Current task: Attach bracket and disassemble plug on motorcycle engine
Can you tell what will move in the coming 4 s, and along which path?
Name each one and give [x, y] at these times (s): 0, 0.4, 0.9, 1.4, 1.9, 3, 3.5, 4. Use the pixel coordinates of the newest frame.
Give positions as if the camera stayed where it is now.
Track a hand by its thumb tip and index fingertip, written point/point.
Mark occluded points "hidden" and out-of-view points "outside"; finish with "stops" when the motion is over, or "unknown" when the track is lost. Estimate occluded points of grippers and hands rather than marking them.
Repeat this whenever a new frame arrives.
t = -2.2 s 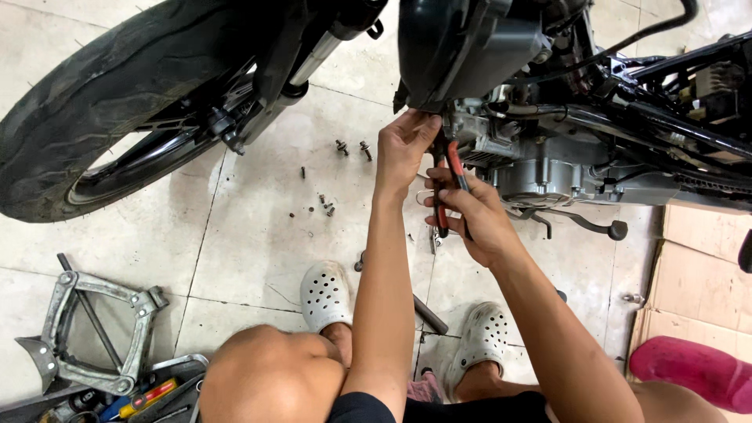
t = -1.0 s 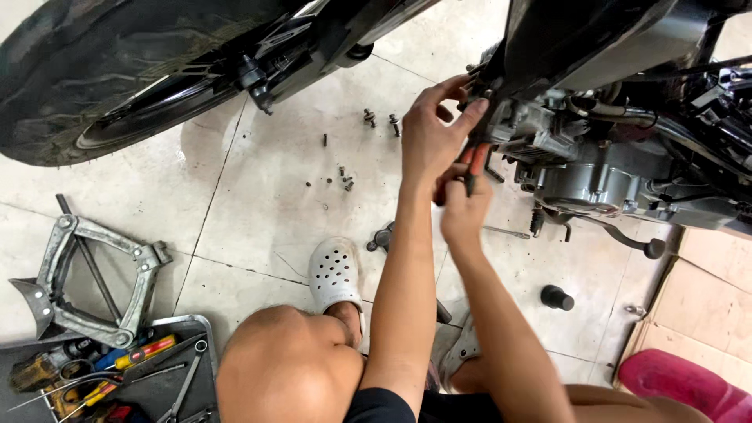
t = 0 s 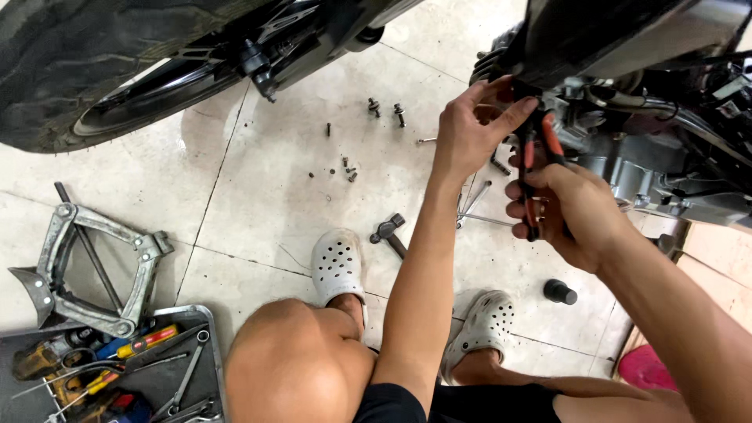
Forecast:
red and black pliers: [537, 153] [522, 144] [417, 226] [421, 241] stops
metal kick-start lever: [498, 162] [498, 162] [498, 162] [497, 149] [495, 151] [540, 282] [536, 280] [581, 284]
left hand: [532, 104]/[515, 81] [527, 107]/[516, 93] [360, 142]/[359, 144] [322, 186]/[326, 189] [342, 174]/[344, 167] [297, 147]/[298, 143] [421, 188]/[424, 183] [458, 229]/[455, 228]
right hand: [527, 175]/[516, 165] [496, 175]/[504, 175] [421, 246]/[425, 239] [485, 174]/[492, 160] [480, 164]/[484, 167] [548, 344]/[546, 345] [549, 342]/[546, 344] [549, 337]/[547, 341]

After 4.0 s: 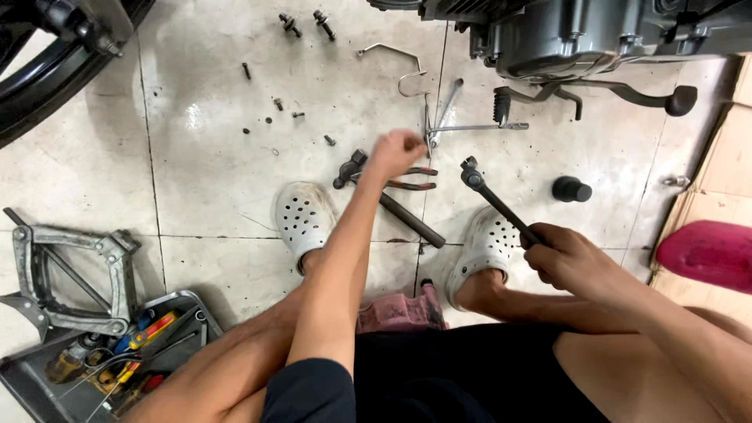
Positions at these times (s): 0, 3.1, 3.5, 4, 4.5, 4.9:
metal kick-start lever: [503, 209] outside outside outside hidden hidden
small silver wrench: hidden hidden [528, 193] outside outside hidden
left hand: [429, 154]/[428, 153] [236, 307]/[229, 291] [542, 201]/[530, 197] outside unknown
right hand: [534, 260]/[533, 265] [615, 356]/[614, 358] [628, 304]/[612, 301] outside outside unknown

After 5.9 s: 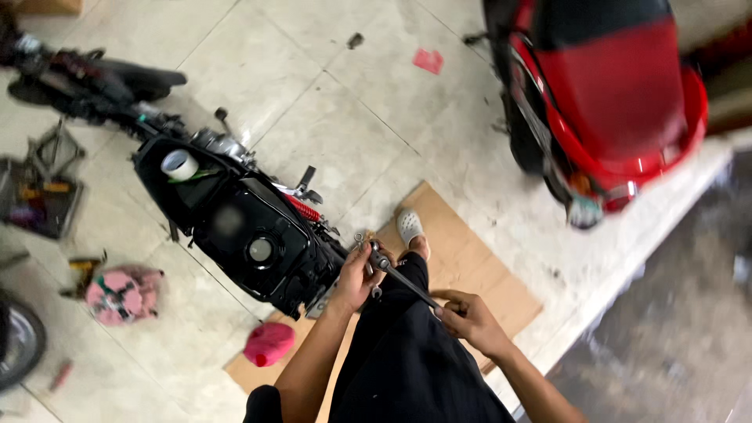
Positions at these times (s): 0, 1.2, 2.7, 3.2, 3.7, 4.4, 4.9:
metal kick-start lever: [409, 286] [299, 76] [293, 145] [289, 144] [287, 144] [283, 138] [290, 145]
small silver wrench: [360, 241] hidden [270, 166] stops
left hand: [370, 242]/[383, 248] [250, 85]/[254, 72] [266, 159]/[268, 161] stops
right hand: [433, 312]/[428, 306] [245, 66]/[243, 79] [267, 158]/[267, 164] stops

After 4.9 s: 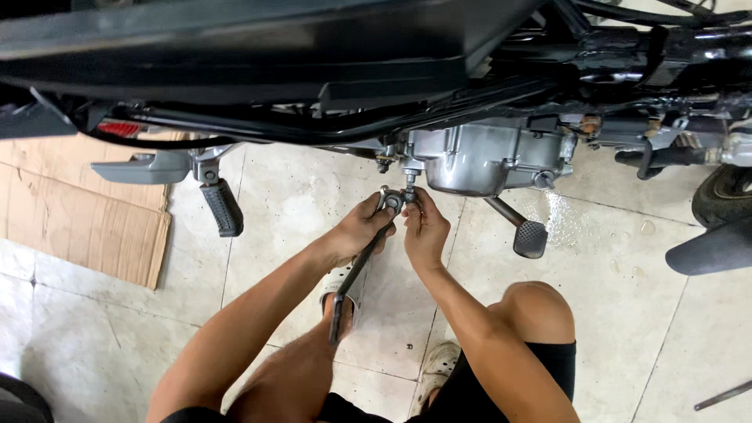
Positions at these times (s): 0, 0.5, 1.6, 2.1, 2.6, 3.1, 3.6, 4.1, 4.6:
metal kick-start lever: [358, 264] [361, 262] [358, 259] [358, 252] [364, 249] [364, 247] [373, 256] [435, 210] [435, 210]
small silver wrench: [383, 196] [384, 195] [379, 193] [379, 185] [358, 187] [407, 212] [441, 230] hidden hidden
left hand: [392, 209]/[396, 212] [395, 207]/[399, 210] [394, 198]/[392, 196] [392, 194]/[390, 191] [376, 197]/[376, 194] [376, 208]/[382, 208] [373, 388]/[374, 343] [382, 250]/[392, 217] [388, 227]/[392, 229]
right hand: [414, 202]/[412, 189] [415, 199]/[411, 187] [465, 189]/[451, 173] [451, 183]/[437, 167] [445, 183]/[435, 188] [371, 236]/[369, 225] [433, 236]/[426, 246] [472, 207]/[477, 217] [467, 191]/[469, 194]

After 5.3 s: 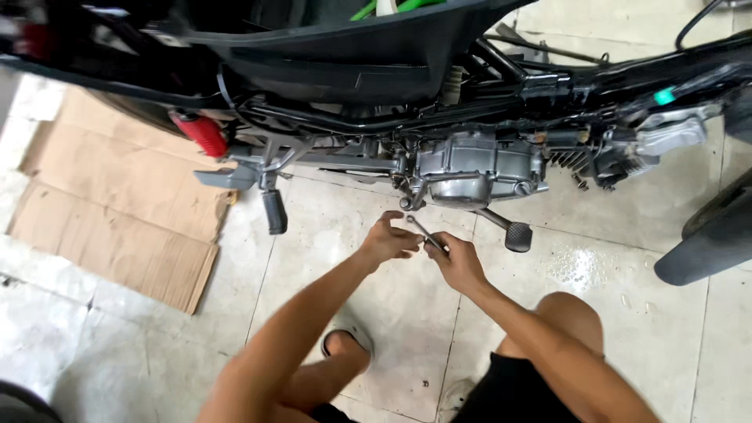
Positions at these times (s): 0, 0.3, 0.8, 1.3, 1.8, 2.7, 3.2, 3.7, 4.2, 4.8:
small silver wrench: [424, 233] [437, 236] [469, 254] [471, 255] [470, 248] [464, 251] [460, 251] [458, 251] [453, 254] [453, 256]
left hand: [422, 242]/[408, 221] [434, 242]/[430, 237] [424, 211]/[418, 207] [425, 205]/[419, 201] [424, 203]/[422, 200] [418, 206]/[414, 201] [422, 210]/[416, 205] [424, 209]/[416, 202] [421, 211]/[417, 208] [426, 208]/[420, 201]
right hand: [427, 248]/[428, 245] [437, 246]/[437, 241] [466, 266]/[464, 260] [467, 265]/[464, 259] [467, 259]/[464, 252] [463, 264]/[460, 259] [460, 262]/[457, 258] [455, 262]/[453, 255] [452, 264]/[450, 259] [452, 265]/[449, 260]

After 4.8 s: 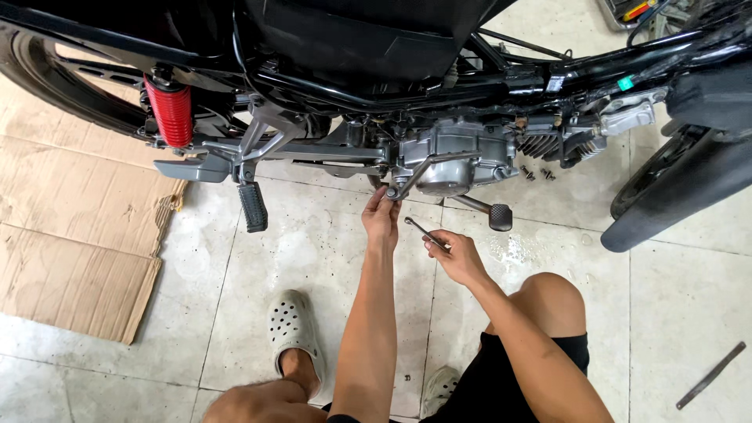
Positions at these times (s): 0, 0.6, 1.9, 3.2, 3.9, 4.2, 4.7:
small silver wrench: [427, 234] [411, 219] [391, 232] hidden [397, 229] hidden hidden
left hand: [393, 193]/[386, 187] [396, 196]/[398, 189] stops
right hand: [426, 243]/[423, 239] [420, 224]/[410, 233] [385, 226]/[386, 226] [405, 219]/[406, 218] [393, 228]/[393, 226] [406, 222]/[405, 221] [406, 220]/[407, 220]

